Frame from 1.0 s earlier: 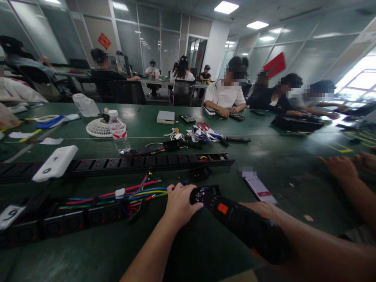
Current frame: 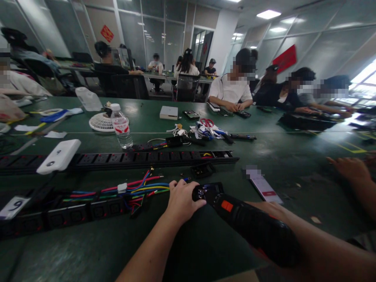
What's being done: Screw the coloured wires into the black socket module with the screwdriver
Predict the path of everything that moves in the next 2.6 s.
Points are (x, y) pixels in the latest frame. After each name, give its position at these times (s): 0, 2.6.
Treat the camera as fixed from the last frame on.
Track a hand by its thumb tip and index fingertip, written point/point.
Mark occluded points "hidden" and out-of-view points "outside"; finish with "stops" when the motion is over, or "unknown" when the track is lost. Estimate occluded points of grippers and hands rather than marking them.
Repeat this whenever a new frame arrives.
right hand: (256, 243)/(240, 241) (261, 240)/(250, 235)

